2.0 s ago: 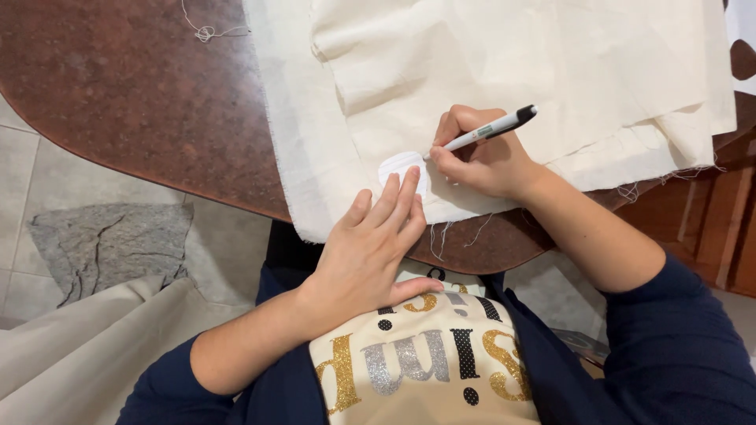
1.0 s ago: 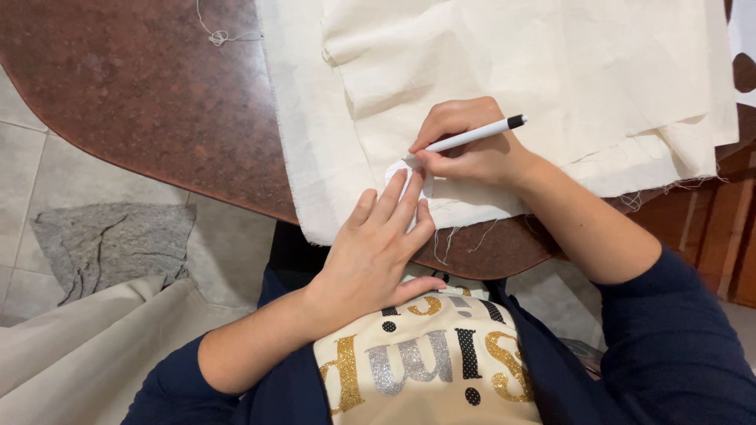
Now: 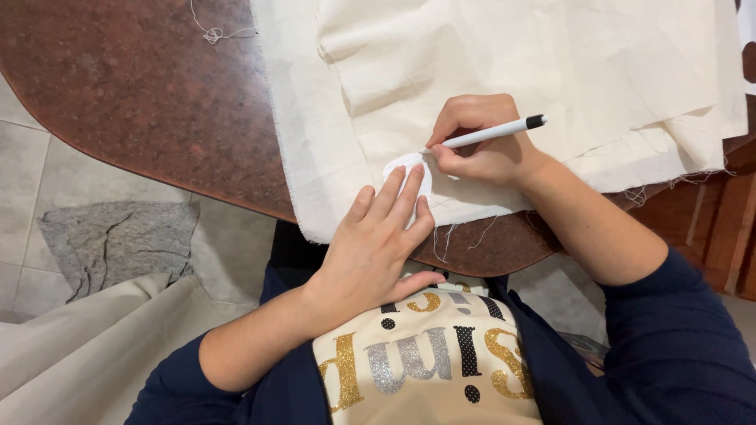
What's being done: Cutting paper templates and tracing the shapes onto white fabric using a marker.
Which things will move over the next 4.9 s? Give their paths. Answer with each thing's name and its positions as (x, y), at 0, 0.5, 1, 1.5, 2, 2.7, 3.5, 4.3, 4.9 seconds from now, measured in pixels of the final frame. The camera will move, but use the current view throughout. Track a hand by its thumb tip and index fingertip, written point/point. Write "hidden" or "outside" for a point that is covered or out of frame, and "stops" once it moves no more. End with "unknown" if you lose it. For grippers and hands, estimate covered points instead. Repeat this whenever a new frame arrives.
white marker with black clip: (487, 133) (515, 107) (424, 121) (432, 117) (438, 115) (454, 190) (452, 192) (496, 180) (489, 192)
small rounded paper template: (408, 172) (407, 172) (399, 177) (399, 178) (401, 178) (396, 185) (402, 176) (409, 183) (413, 180)
left hand: (443, 280)/(421, 206) (445, 277)/(419, 205) (447, 283)/(429, 209) (442, 280)/(428, 205) (441, 279)/(429, 201) (396, 194)/(402, 102) (407, 202)/(408, 108) (399, 216)/(416, 174) (396, 216)/(386, 223)
right hand: (435, 141)/(436, 149) (448, 127)/(449, 128) (390, 153)/(383, 158) (393, 151)/(387, 152) (398, 144)/(394, 146) (417, 194)/(412, 186) (415, 199)/(416, 194) (447, 190)/(446, 190) (447, 198)/(444, 197)

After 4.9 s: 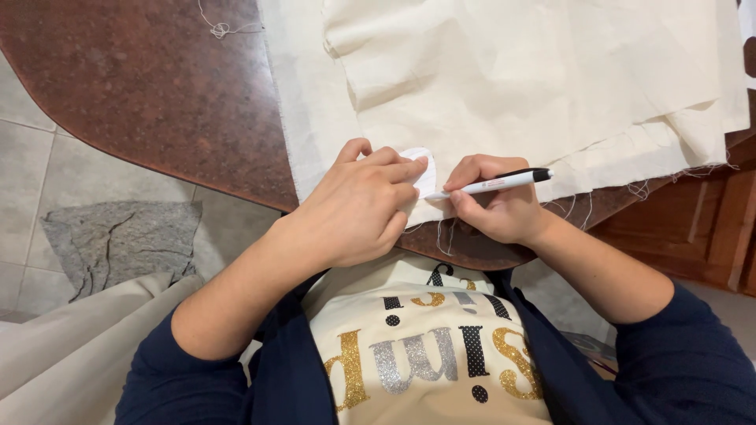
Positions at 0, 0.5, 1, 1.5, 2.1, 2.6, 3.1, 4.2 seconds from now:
white marker with black clip: (494, 184) (566, 134) (534, 175) (641, 135) (548, 183) (497, 173) (493, 155) (493, 155)
small rounded paper template: (418, 172) (415, 171) (438, 185) (565, 138) (492, 189) (485, 179) (478, 175) (478, 175)
folded off-white fabric: (510, 68) (510, 68) (510, 68) (510, 68) (523, 58) (509, 26) (488, 25) (546, 12)
blue-handled scissors: hidden hidden hidden hidden (681, 30) (681, 30) (681, 30) outside
left hand: (401, 208)/(391, 215) (400, 201)/(412, 195) (435, 225)/(451, 213) (361, 159)/(345, 144) (446, 71)/(488, 5) (406, 43)/outside (422, 90)/(446, 87) (522, 11)/outside
right hand: (451, 191)/(448, 190) (528, 124)/(518, 113) (505, 175)/(495, 157) (576, 131)/(606, 123) (501, 186)/(527, 164) (516, 193)/(533, 193) (718, 35)/(724, 46) outside

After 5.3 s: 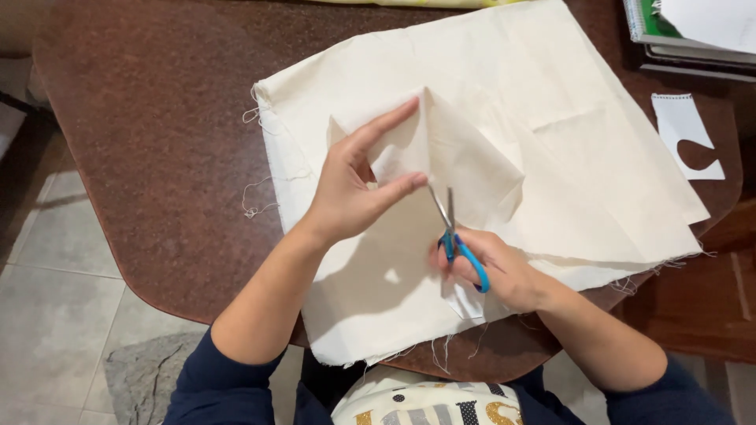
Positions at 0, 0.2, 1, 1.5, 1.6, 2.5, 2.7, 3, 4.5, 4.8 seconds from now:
folded off-white fabric: (467, 159) (467, 159) (464, 157) (464, 156) (459, 159) (458, 171) (456, 171) (456, 173) stops
blue-handled scissors: (452, 236) (519, 191) (608, 120) (603, 134) (634, 156) (491, 313) (496, 307) (493, 307) stops
left hand: (425, 176)/(411, 97) (434, 183)/(424, 109) (400, 213)/(411, 199) (414, 161)/(425, 146) (423, 171)/(440, 157) (483, 242)/(466, 191) (481, 260)/(472, 203) (481, 273)/(471, 219) (475, 274)/(467, 218) (477, 284)/(471, 228)
right hand: (453, 257)/(444, 269) (536, 221)/(478, 217) (578, 133)/(551, 124) (570, 155)/(551, 159) (593, 173)/(573, 183) (485, 339)/(468, 334) (493, 333)/(471, 333) (485, 330)/(467, 332) (474, 339)/(474, 357) (475, 337)/(474, 354)

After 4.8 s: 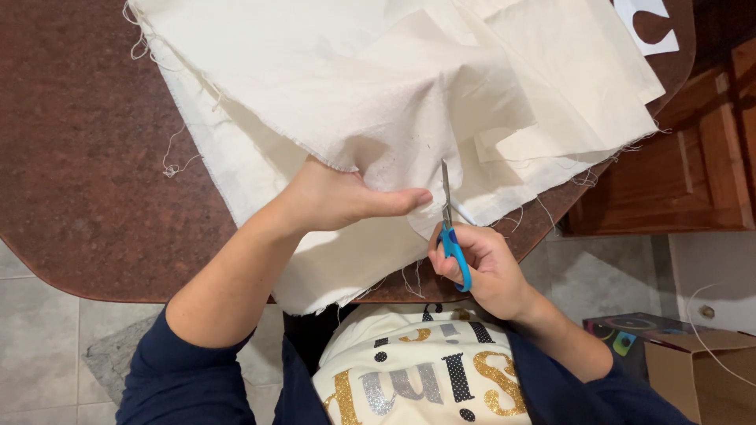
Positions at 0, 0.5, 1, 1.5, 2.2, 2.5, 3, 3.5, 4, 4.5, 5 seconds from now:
left hand: (433, 203)/(420, 142) (428, 207)/(420, 142) (425, 213)/(420, 148) (430, 219)/(426, 152) (438, 224)/(429, 156) (435, 219)/(427, 149) (436, 205)/(427, 142) (441, 205)/(433, 146) (440, 208)/(435, 153) (400, 202)/(371, 138) (417, 221)/(391, 188)
right hand: (439, 259)/(442, 275) (438, 263)/(445, 280) (440, 266)/(449, 280) (441, 267)/(444, 275) (441, 260)/(441, 267) (443, 262)/(454, 275) (443, 264)/(455, 275) (441, 256)/(438, 257) (444, 250)/(453, 262) (445, 254)/(457, 264) (443, 280)/(457, 285)

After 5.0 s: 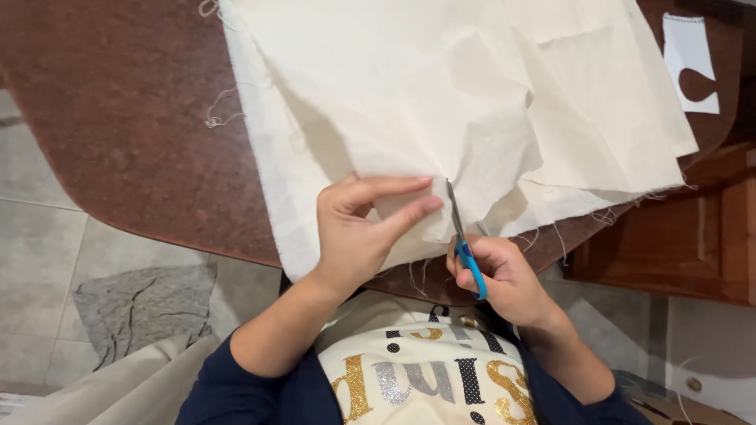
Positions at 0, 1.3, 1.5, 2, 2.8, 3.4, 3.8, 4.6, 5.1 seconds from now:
folded off-white fabric: (443, 89) (441, 113) (440, 114) (439, 117) (439, 120) (438, 121) (446, 109) (440, 110) (440, 113)
blue-handled scissors: (462, 241) (454, 252) (454, 251) (456, 254) (459, 257) (477, 260) (475, 251) (478, 252) (464, 249)
left hand: (442, 209)/(425, 171) (437, 235)/(417, 184) (436, 237)/(417, 184) (435, 237)/(414, 180) (434, 253)/(425, 181) (414, 262)/(447, 196) (421, 261)/(469, 195) (424, 243)/(451, 201) (423, 251)/(458, 213)
right hand: (452, 275)/(463, 284) (457, 288)/(450, 286) (457, 288)/(454, 289) (456, 294)/(467, 295) (462, 297)/(472, 294) (489, 300)/(517, 291) (486, 290)/(507, 282) (489, 291)/(516, 280) (477, 292)/(500, 275)

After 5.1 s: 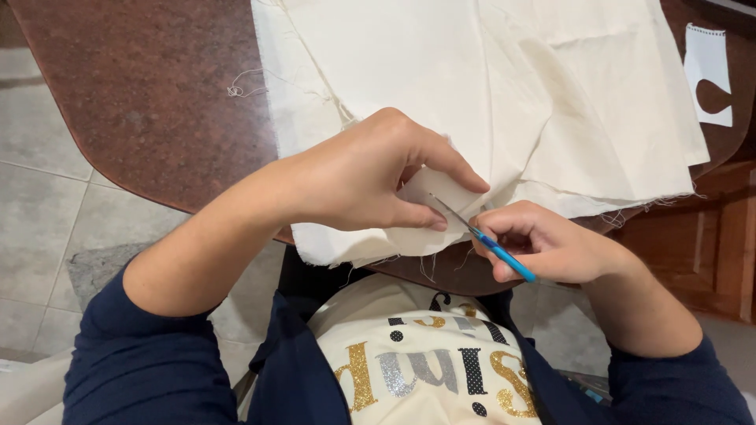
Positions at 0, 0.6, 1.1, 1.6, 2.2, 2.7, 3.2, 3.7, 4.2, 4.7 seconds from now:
folded off-white fabric: (472, 92) (472, 92) (476, 76) (473, 86) (470, 87) (473, 87) (470, 92) stops
blue-handled scissors: (478, 234) (481, 235) (470, 230) (462, 223) (467, 224) (477, 226) (484, 233) (469, 233) (478, 225) (485, 232)
left hand: (443, 229)/(481, 194) (443, 235)/(483, 199) (458, 230)/(421, 156) (440, 178)/(433, 174) (444, 180)/(437, 175) (469, 199)/(463, 193) (466, 204)/(459, 192) (438, 196)/(441, 187) (451, 193)/(443, 189) (455, 193)/(461, 178)
right hand: (490, 276)/(512, 262) (490, 274)/(520, 263) (471, 275)/(460, 266) (455, 266)/(438, 248) (458, 268)/(454, 259) (479, 276)/(460, 251) (481, 282)/(482, 270) (473, 279)/(474, 269) (481, 274)/(467, 253) (489, 277)/(486, 264)

